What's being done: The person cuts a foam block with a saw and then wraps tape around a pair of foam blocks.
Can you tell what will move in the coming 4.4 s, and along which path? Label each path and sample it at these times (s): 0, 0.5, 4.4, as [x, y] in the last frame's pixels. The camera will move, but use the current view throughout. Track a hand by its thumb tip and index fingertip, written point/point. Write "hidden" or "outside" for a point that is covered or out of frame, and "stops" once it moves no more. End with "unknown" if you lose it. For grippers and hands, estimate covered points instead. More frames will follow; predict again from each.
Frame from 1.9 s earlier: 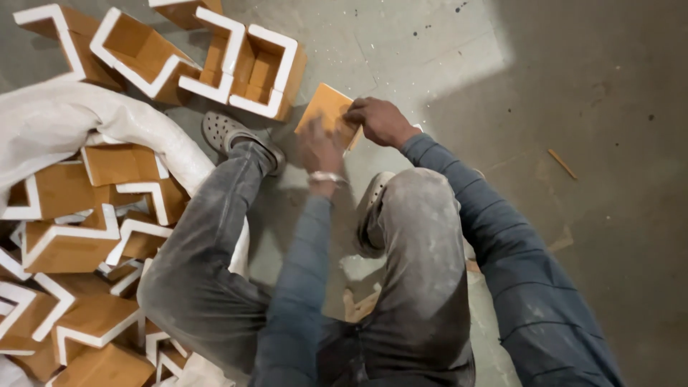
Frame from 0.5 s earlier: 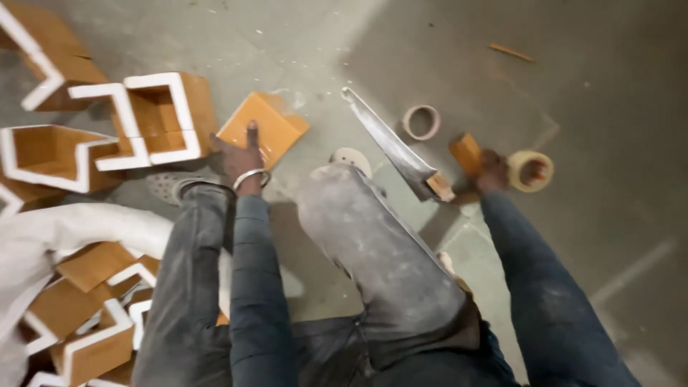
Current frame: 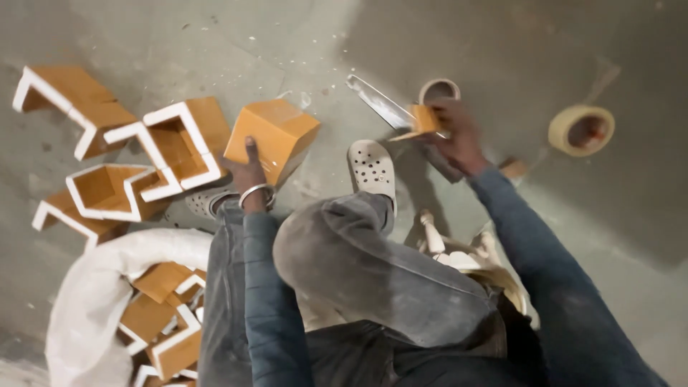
cardboard-covered foam corner block: [273, 140] [278, 127] [99, 225]
folded brown cardboard strip: [421, 121] [314, 107] [492, 167]
left hand: [251, 139]/[217, 153] [260, 131]/[224, 138] [100, 261]/[46, 247]
right hand: [420, 133]/[432, 105] [317, 127]/[305, 107] unknown

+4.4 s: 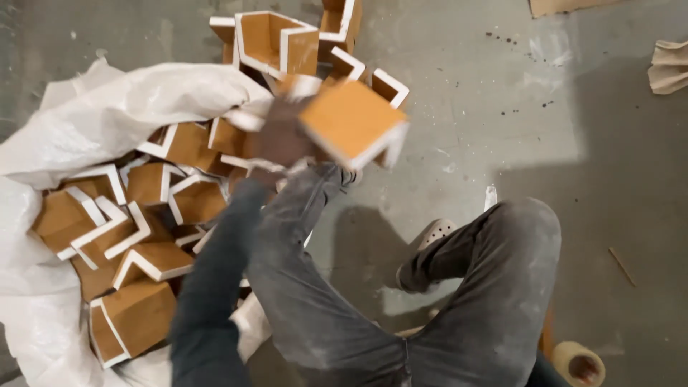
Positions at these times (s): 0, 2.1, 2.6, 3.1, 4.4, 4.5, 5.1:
cardboard-covered foam corner block: [353, 125] [432, 193] [432, 193] [446, 173] [459, 143] stops
cardboard-covered foam corner block: [299, 89] [359, 107] [379, 130] [380, 124] stops
hand saw with wooden handle: [490, 198] [490, 198] [490, 198] [490, 198] [475, 148] stops
left hand: [316, 138]/[316, 100] [358, 116]/[369, 100] [378, 147]/[390, 136] [446, 199]/[442, 187] [451, 167]/[453, 155] stops

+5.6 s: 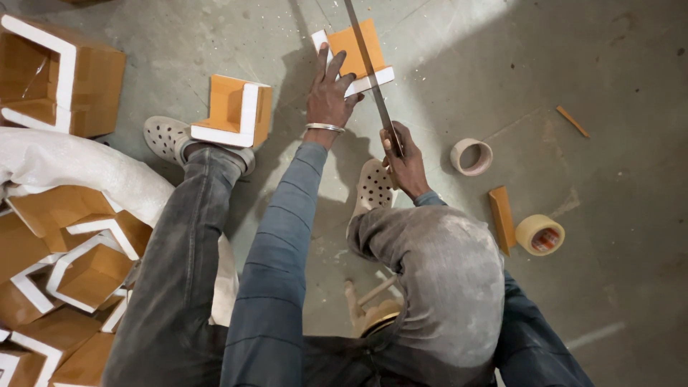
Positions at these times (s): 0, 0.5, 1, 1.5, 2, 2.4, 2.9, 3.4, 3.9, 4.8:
cardboard-covered foam corner block: [354, 58] [349, 55] [350, 54] [349, 55] [349, 55] [348, 55] [348, 53] [347, 51] [350, 65] [379, 97]
hand saw with wooden handle: [373, 80] [368, 84] [370, 84] [370, 83] [369, 84] [368, 84] [364, 70] [364, 81] [349, 44] [379, 65]
left hand: [358, 97]/[354, 82] [351, 85]/[347, 73] [350, 81]/[350, 80] [347, 81]/[349, 80] [349, 80]/[348, 80] [350, 80]/[348, 79] [349, 79]/[348, 79] [345, 76]/[349, 76] [351, 83]/[351, 82] [383, 75]/[373, 82]
right hand: [383, 140]/[388, 124] [380, 139]/[387, 129] [379, 140]/[385, 131] [379, 137]/[385, 129] [377, 137]/[383, 130] [378, 137]/[383, 130] [374, 123]/[381, 117] [379, 136]/[386, 129] [367, 109]/[371, 95] [385, 131]/[393, 120]

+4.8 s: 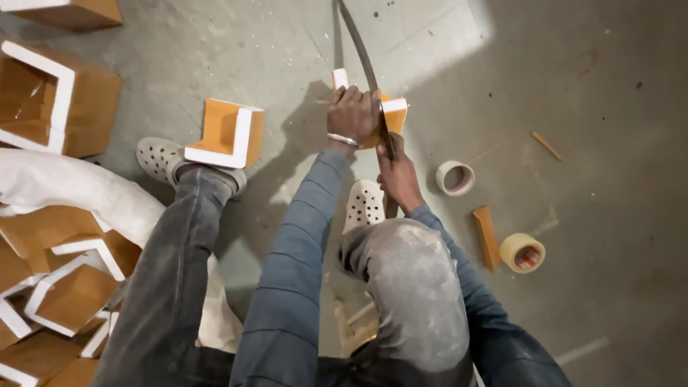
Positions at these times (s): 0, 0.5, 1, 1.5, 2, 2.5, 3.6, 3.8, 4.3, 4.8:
cardboard-covered foam corner block: [374, 113] [376, 114] [373, 112] [363, 108] [350, 113] [340, 127] [348, 104] [345, 104] [362, 122] [364, 91]
hand saw with wooden handle: [372, 84] [382, 113] [373, 96] [363, 105] [321, 59] [311, 70] [339, 89] [341, 94] [360, 115] [365, 99]
left hand: [376, 92]/[368, 100] [376, 87]/[366, 101] [360, 78]/[354, 96] [346, 63]/[342, 84] [330, 72]/[323, 82] [324, 91]/[314, 100] [347, 143]/[329, 78] [343, 145]/[326, 83] [366, 140]/[349, 97] [355, 119]/[347, 67]
right hand: [380, 146]/[387, 134] [392, 175]/[396, 173] [390, 170]/[397, 160] [389, 170]/[396, 160] [376, 168]/[373, 155] [367, 178]/[372, 162] [370, 158]/[372, 146] [368, 155]/[371, 151] [381, 159]/[387, 149] [390, 169]/[395, 161]

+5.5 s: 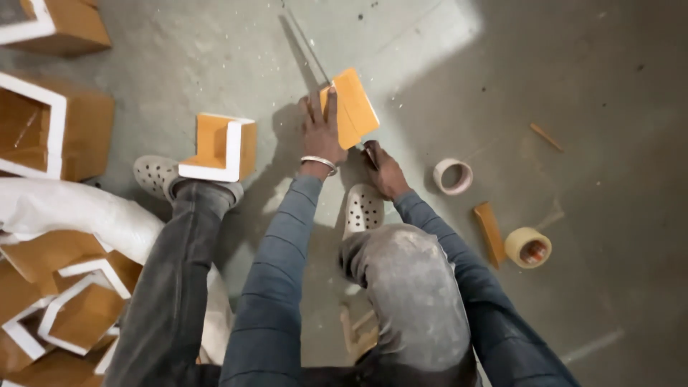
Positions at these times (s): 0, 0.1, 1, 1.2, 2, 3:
cardboard-covered foam corner block: [347, 108] [349, 98] [357, 108] [355, 106] [350, 94] [333, 114]
hand saw with wooden handle: [330, 84] [330, 74] [364, 100] [374, 134] [344, 67] [399, 169]
left hand: [341, 137]/[331, 85] [343, 134]/[328, 78] [352, 132]/[361, 89] [348, 128]/[356, 76] [342, 118]/[334, 64] [338, 145]/[305, 81]
right hand: [365, 156]/[368, 140] [367, 158]/[370, 142] [376, 167]/[383, 159] [392, 191]/[397, 184] [361, 139]/[367, 131] [418, 224]/[428, 204]

